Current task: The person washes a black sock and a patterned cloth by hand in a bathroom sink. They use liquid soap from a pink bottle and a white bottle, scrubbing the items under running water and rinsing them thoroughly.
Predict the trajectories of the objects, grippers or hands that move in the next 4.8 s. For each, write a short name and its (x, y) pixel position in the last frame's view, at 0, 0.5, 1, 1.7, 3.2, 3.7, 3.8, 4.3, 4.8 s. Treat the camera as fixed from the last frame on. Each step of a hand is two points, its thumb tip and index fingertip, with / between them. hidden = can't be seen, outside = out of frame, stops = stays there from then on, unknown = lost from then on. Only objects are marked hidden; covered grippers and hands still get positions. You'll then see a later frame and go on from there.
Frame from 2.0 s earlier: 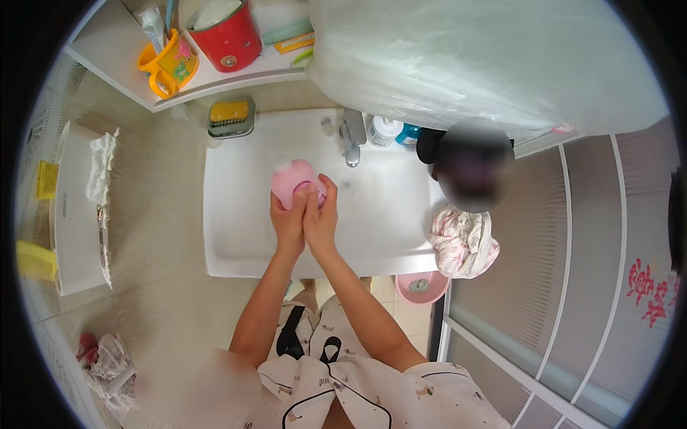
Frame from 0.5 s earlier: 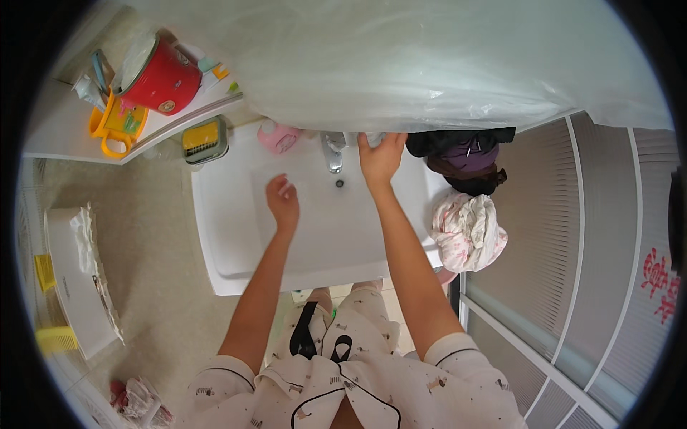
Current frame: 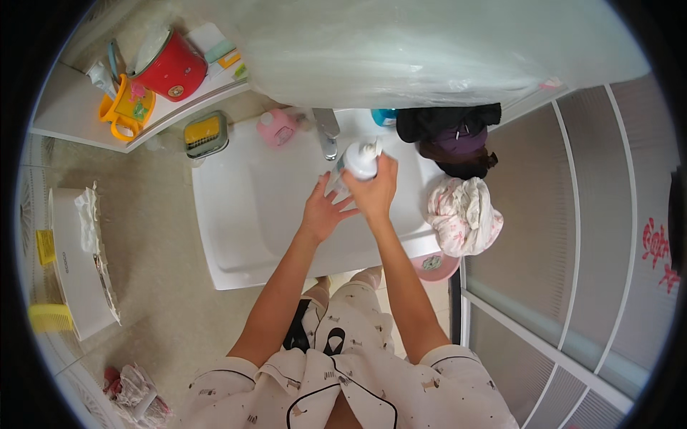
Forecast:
white pump bottle: (359, 163) (346, 254) (370, 291) (402, 271) (333, 176) (342, 166) (350, 163) (354, 112) (370, 164)
left hand: (324, 179)/(338, 177) (334, 206)/(363, 219) (335, 201)/(382, 225) (366, 200)/(404, 220) (315, 172)/(328, 172) (327, 163)/(339, 160) (338, 161)/(349, 159) (322, 180)/(327, 177) (336, 175)/(342, 173)
right hand: (346, 172)/(371, 151) (338, 251)/(344, 203) (369, 250)/(360, 214) (414, 257)/(384, 199) (335, 182)/(342, 157) (335, 179)/(350, 150) (343, 174)/(361, 143) (342, 118)/(360, 93) (367, 167)/(390, 153)

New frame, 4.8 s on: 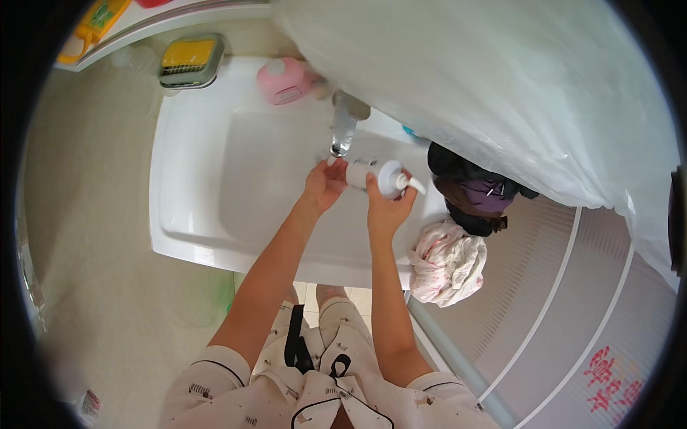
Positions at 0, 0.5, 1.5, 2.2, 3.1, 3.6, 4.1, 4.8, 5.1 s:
white pump bottle: (378, 177) (398, 199) (383, 108) stops
left hand: (326, 159)/(334, 160) (378, 145)/(381, 124) (281, 186)/(284, 177) (291, 172)/(292, 146) (215, 172)/(237, 167) (218, 118)/(199, 102) (250, 175)/(243, 149) (255, 181)/(252, 154) (191, 194)/(176, 174)
right hand: (370, 175)/(403, 168) (387, 202)/(420, 194) (359, 174)/(378, 160) (358, 166)/(353, 163) (271, 154)/(256, 156) (317, 163)/(306, 155) (299, 143)/(288, 139) (346, 142)/(338, 140) (250, 186)/(240, 193)

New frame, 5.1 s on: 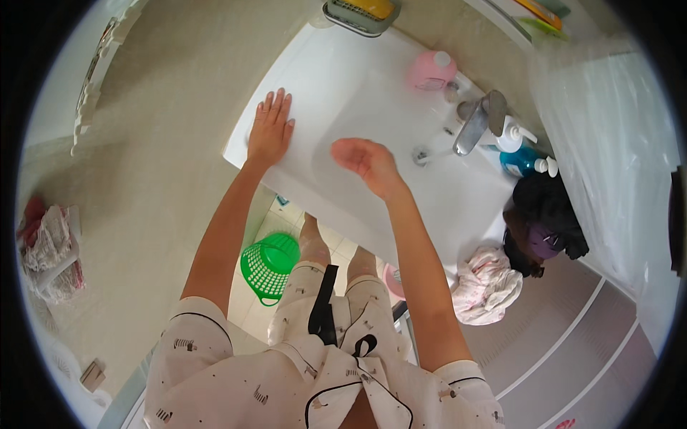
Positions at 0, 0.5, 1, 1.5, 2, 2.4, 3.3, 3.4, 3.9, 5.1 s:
metal drain stopper: (421, 156) (421, 156) (421, 156) (421, 156) hidden hidden (438, 169) (438, 159) (438, 156) (427, 159)
left hand: (293, 122)/(289, 96) (395, 216)/(394, 198) (334, 105)/(324, 79) (288, 117)/(274, 93) (408, 134)/(413, 118) (454, 144)/(455, 151) (434, 162)/(442, 163) (432, 149)/(441, 149) (430, 158)/(437, 148) (373, 175)/(376, 173)
right hand: (362, 142)/(348, 143) (452, 147)/(442, 143) (398, 138)/(388, 132) (379, 100)/(366, 95) (446, 154)/(441, 145) (481, 165)/(482, 153) (449, 183)/(448, 175) (450, 170)/(448, 163) (438, 154)/(440, 154) (421, 170)/(420, 165)

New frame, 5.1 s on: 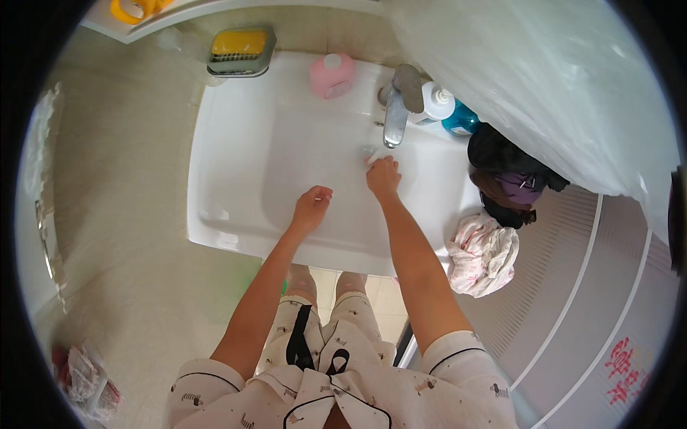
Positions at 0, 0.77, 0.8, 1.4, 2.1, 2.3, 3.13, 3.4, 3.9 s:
pink patterned cloth: (480, 257) (480, 257) (480, 257) (467, 246) (352, 217) (320, 199) (367, 159) (358, 168) (348, 163)
metal drain stopper: (372, 157) (387, 172) (387, 172) (387, 172) hidden hidden hidden hidden hidden
off-white socks: (505, 243) (505, 243) (505, 243) (506, 243) (482, 249) stops
left hand: (326, 196)/(329, 193) (398, 214)/(401, 210) (407, 219)/(411, 214) (460, 247)/(460, 218) (243, 166)/(296, 151) (200, 157)/(252, 132) (354, 199)/(356, 159) (354, 187)/(347, 154) (342, 158)/(334, 143)
right hand: (372, 169)/(370, 164) (458, 255)/(466, 242) (465, 258)/(476, 246) (504, 255)/(513, 250) (452, 253)/(484, 236) (382, 247)/(406, 205) (368, 182)/(393, 158) (361, 176)/(391, 158) (376, 157)/(384, 154)

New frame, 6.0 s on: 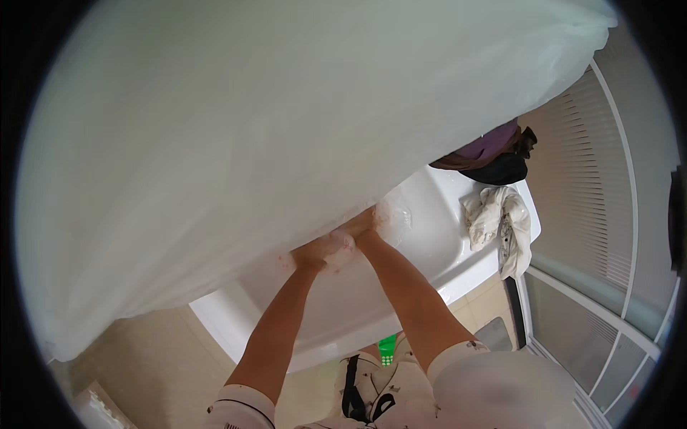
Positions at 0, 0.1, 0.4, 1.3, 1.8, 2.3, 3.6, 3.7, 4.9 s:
pink patterned cloth: (339, 247) (338, 246) (336, 226) (346, 245) (330, 238) (336, 230) (340, 214) (334, 222) (341, 231)
left hand: (337, 241)/(318, 228) (338, 235)/(316, 218) (332, 232)/(311, 203) (337, 230)/(320, 220) (312, 270)/(294, 249) (343, 247)/(320, 229) (338, 228)/(318, 224) (333, 225)/(315, 228) (338, 232)/(314, 219)
right hand: (323, 220)/(332, 185) (324, 216)/(332, 183) (334, 206)/(345, 181) (341, 218)/(341, 193) (362, 227)/(365, 211) (336, 227)/(338, 195) (344, 226)/(338, 203) (341, 223)/(338, 202) (338, 229)/(335, 198)

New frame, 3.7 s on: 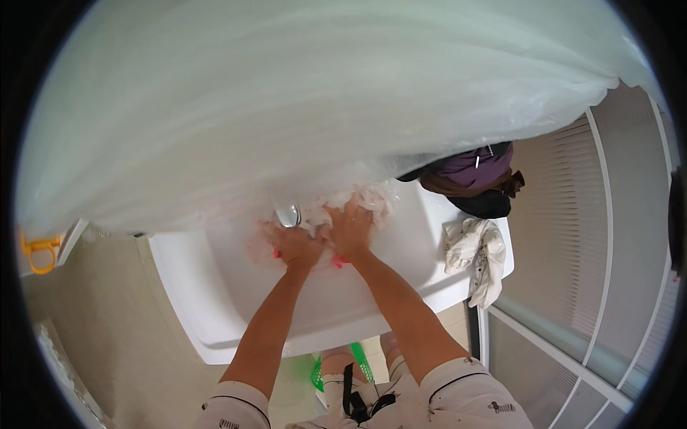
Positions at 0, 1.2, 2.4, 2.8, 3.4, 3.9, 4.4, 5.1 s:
pink patterned cloth: (321, 225) (325, 235) (325, 253) (312, 228) (313, 234) (315, 229) (321, 244) (316, 254)
left hand: (319, 228)/(301, 227) (322, 235)/(302, 218) (312, 240)/(292, 223) (306, 227)/(284, 205) (309, 255)/(286, 227) (311, 243)/(288, 217) (279, 293)/(278, 286) (309, 279)/(298, 279)
right hand: (327, 227)/(328, 207) (323, 232)/(327, 202) (319, 230)/(325, 204) (320, 223)/(323, 203) (331, 238)/(339, 208) (327, 221)/(335, 189) (383, 239)/(386, 224) (363, 250)/(365, 243)

